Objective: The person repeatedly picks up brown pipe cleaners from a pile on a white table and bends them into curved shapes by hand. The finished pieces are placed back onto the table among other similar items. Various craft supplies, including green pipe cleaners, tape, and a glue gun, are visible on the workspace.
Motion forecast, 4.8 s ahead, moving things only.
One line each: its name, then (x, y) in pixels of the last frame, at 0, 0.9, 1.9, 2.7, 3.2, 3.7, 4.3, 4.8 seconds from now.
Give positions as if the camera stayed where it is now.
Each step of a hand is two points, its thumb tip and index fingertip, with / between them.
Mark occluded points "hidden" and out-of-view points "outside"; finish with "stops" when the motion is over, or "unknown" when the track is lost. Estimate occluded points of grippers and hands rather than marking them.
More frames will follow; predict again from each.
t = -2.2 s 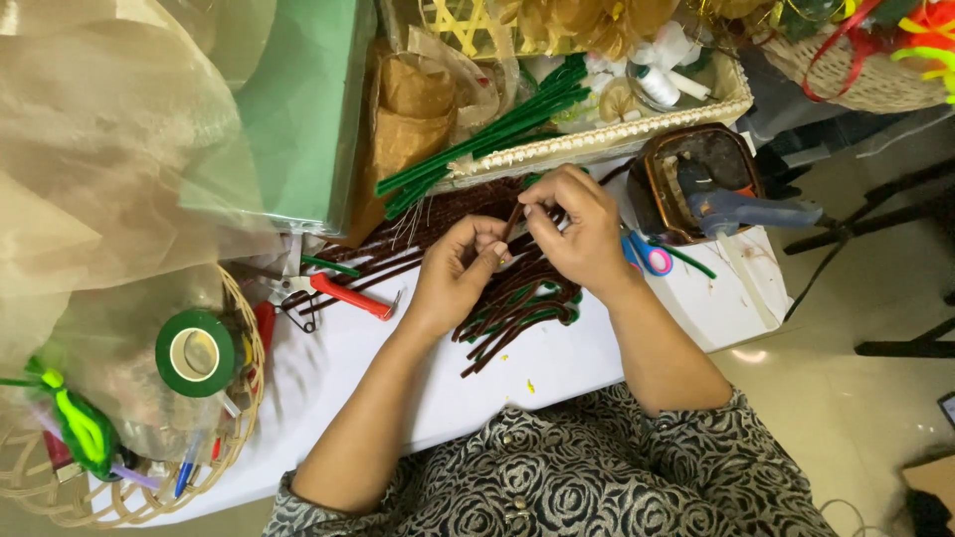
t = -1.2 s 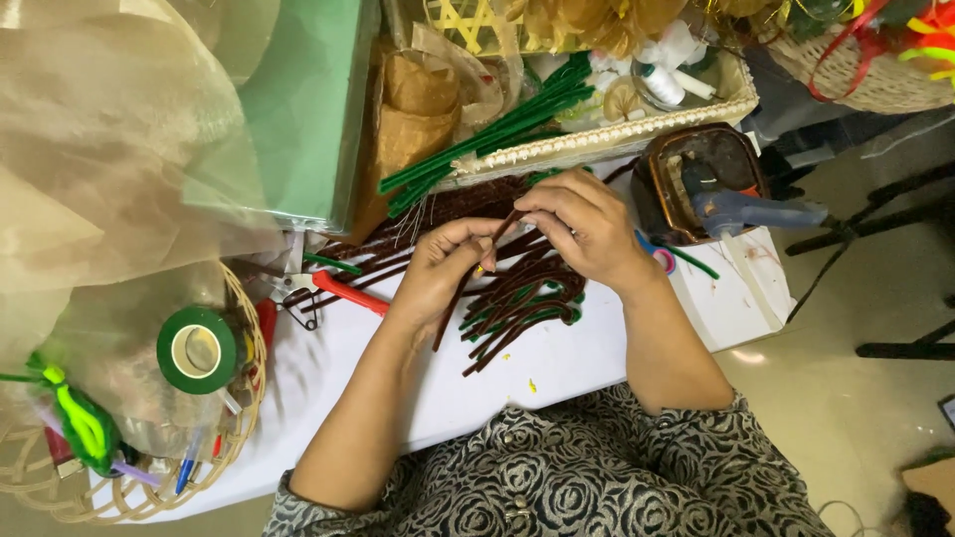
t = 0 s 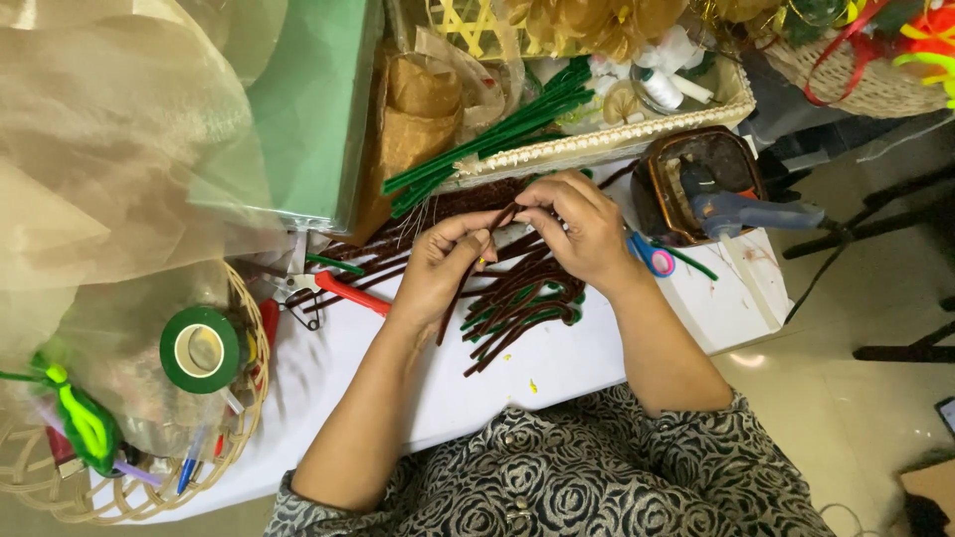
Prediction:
left hand: (486, 236)/(504, 213) (491, 234)/(501, 210) (493, 231)/(503, 206) (493, 239)/(505, 210) (477, 229)/(489, 202) (489, 234)/(499, 202) stops

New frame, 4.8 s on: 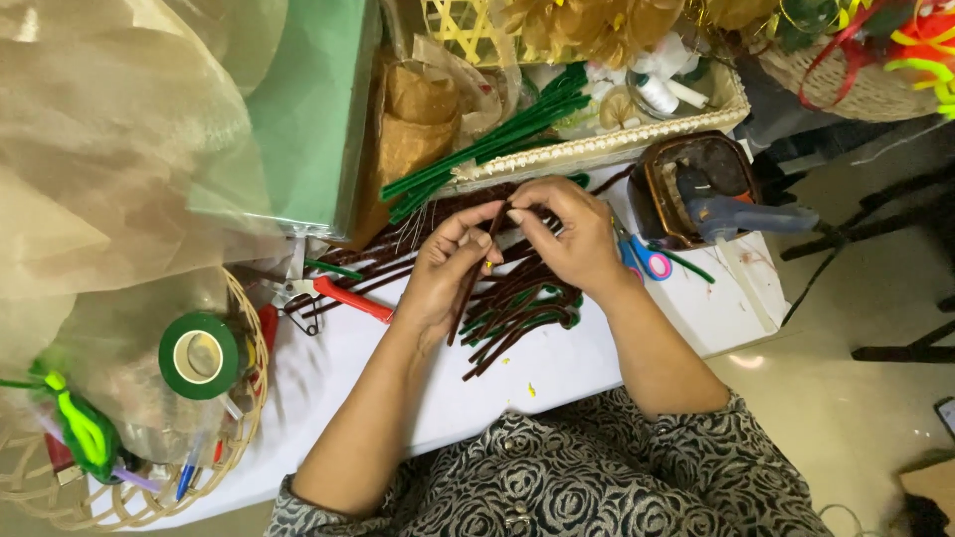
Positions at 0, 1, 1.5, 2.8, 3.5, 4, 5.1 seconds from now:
brown pipe cleaner: (477, 263) (511, 255) (506, 256) hidden hidden hidden hidden
brown pipe cleaner: hidden (378, 284) (378, 284) (397, 288) (457, 269) (494, 250) (485, 275)
left hand: (487, 239)/(496, 205) (499, 261)/(512, 246) (501, 260)/(514, 245) (410, 289)/(412, 281) (477, 273)/(488, 257) (488, 262)/(497, 237) (491, 268)/(500, 241)
right hand: (512, 207)/(517, 206) (541, 200)/(537, 195) (524, 216)/(523, 209) (509, 228)/(508, 227) (517, 239)/(500, 236) (533, 238)/(532, 237) (520, 218)/(508, 219)

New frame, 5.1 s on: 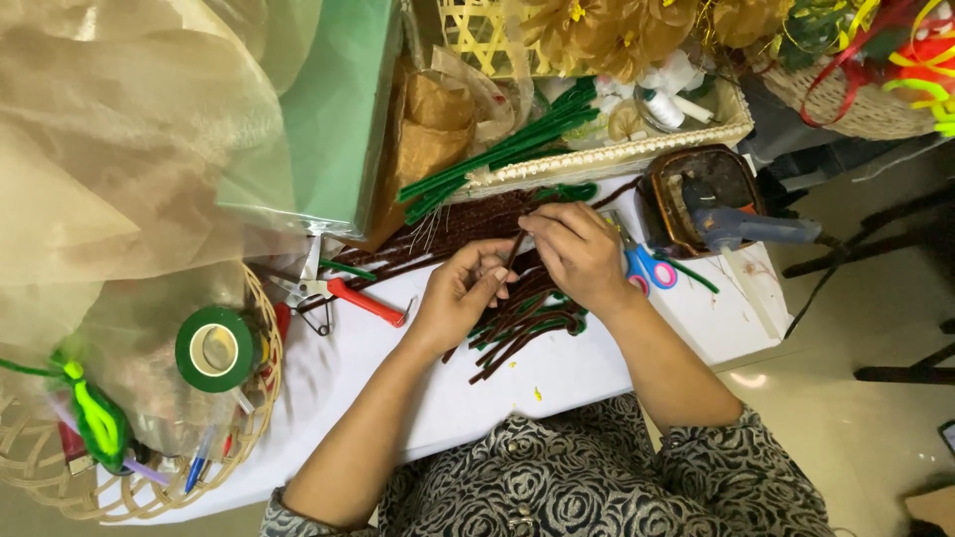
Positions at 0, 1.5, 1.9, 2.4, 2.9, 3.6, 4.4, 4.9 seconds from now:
brown pipe cleaner: (497, 276) (477, 285) (474, 288) (479, 289) (481, 287) (479, 282) (478, 289) (484, 287)
right hand: (532, 223)/(520, 223) (528, 242)/(519, 243) (523, 242)/(518, 242) (524, 240)/(520, 244) (524, 234)/(524, 244) (528, 231)/(529, 213) (523, 235)/(518, 231) (521, 239)/(513, 232)

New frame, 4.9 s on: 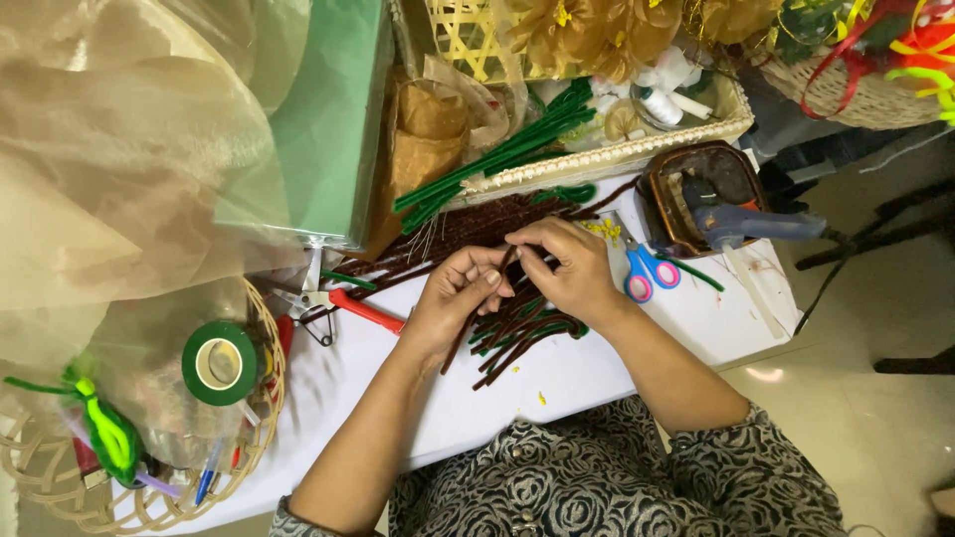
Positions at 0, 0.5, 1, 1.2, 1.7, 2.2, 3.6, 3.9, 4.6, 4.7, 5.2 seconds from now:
brown pipe cleaner: (480, 292) (480, 289) (480, 288) (499, 258) (512, 257) (517, 259) hidden hidden hidden hidden hidden
left hand: (498, 274)/(509, 255) (492, 268)/(504, 254) (487, 266)/(500, 249) (483, 266)/(501, 249) (490, 274)/(503, 255) (514, 289)/(517, 270) (471, 276)/(474, 269) (460, 273)/(470, 246) (458, 278)/(457, 263) (460, 280)/(463, 266) (458, 271)/(460, 247)
right hand: (517, 242)/(509, 236) (517, 242)/(510, 222) (521, 239)/(520, 224) (555, 209)/(558, 198) (575, 191)/(573, 182) (538, 212)/(538, 209) (513, 240)/(506, 233) (509, 245)/(504, 239) (507, 247)/(504, 243) (507, 248)/(503, 243) (497, 255)/(492, 252)

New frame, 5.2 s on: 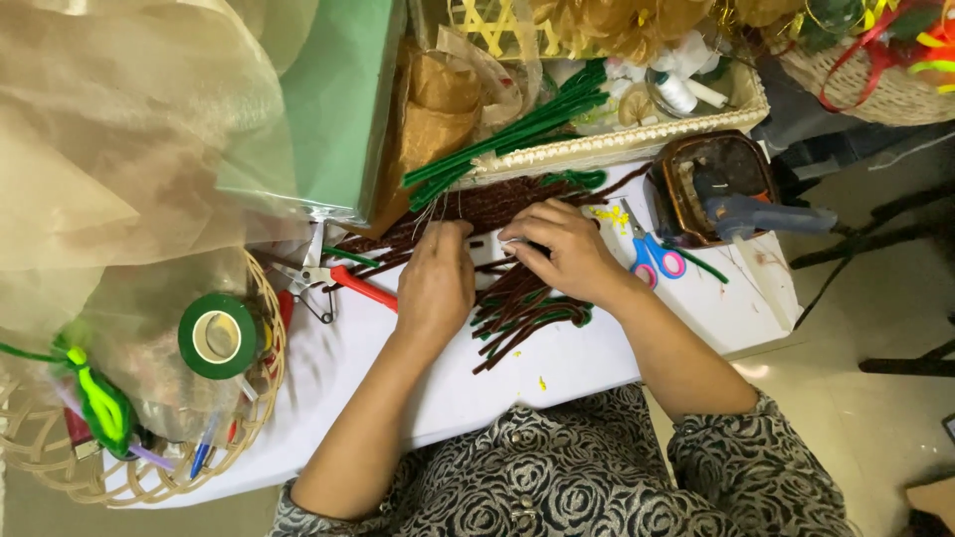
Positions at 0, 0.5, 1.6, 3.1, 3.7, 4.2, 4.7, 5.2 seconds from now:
brown pipe cleaner: hidden (464, 245) (495, 224) (516, 246) (504, 248) (506, 252) (504, 252) (495, 243)
left hand: (462, 257)/(466, 232) (450, 237)/(455, 217) (473, 242)/(483, 238) (506, 278)/(512, 255) (493, 272)/(509, 250) (495, 273)/(512, 249) (495, 271)/(508, 246) (489, 260)/(505, 237)
right hand: (504, 241)/(500, 237) (485, 251)/(484, 241) (540, 189)/(538, 198) (529, 209)/(516, 198) (536, 210)/(528, 201) (523, 211)/(519, 214) (522, 213)/(524, 207) (527, 210)/(530, 198)

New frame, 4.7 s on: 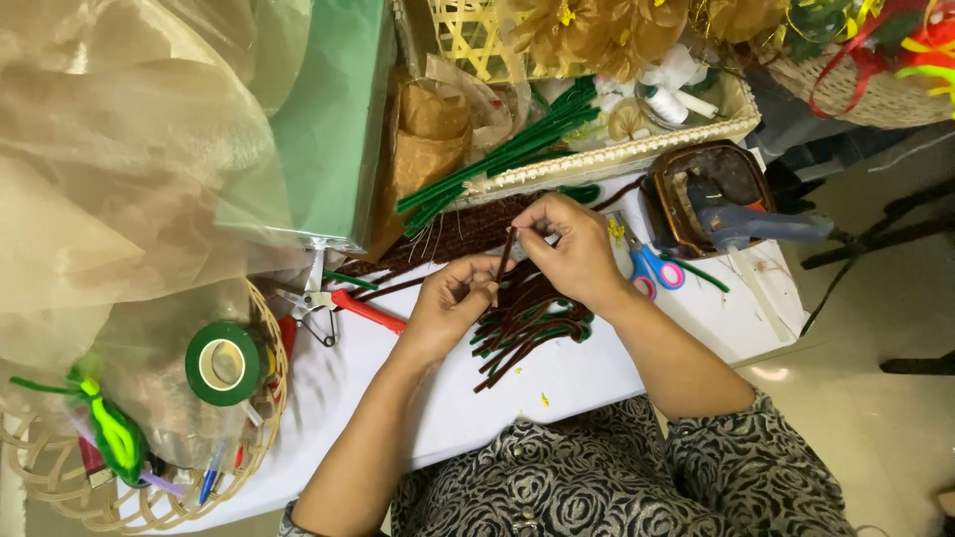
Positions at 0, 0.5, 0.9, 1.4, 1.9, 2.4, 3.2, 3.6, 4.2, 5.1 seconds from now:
brown pipe cleaner: (501, 268) (492, 260) (499, 267) (499, 273) (496, 274) (494, 274) (492, 268) (485, 255) (491, 264) (523, 259)
left hand: (493, 288)/(505, 263) (486, 278)/(502, 255) (489, 285)/(508, 264) (485, 295)/(509, 272) (483, 295)/(504, 272) (483, 292)/(503, 267) (484, 285)/(500, 260) (472, 279)/(491, 256) (482, 279)/(502, 253) (452, 277)/(457, 263)
right hand: (517, 230)/(519, 224) (522, 226)/(524, 215) (525, 229)/(514, 234) (522, 238)/(513, 242) (515, 240)/(523, 248) (513, 241)/(519, 249) (518, 229)/(520, 244) (522, 222)/(527, 204) (519, 228)/(513, 230) (543, 234)/(541, 230)

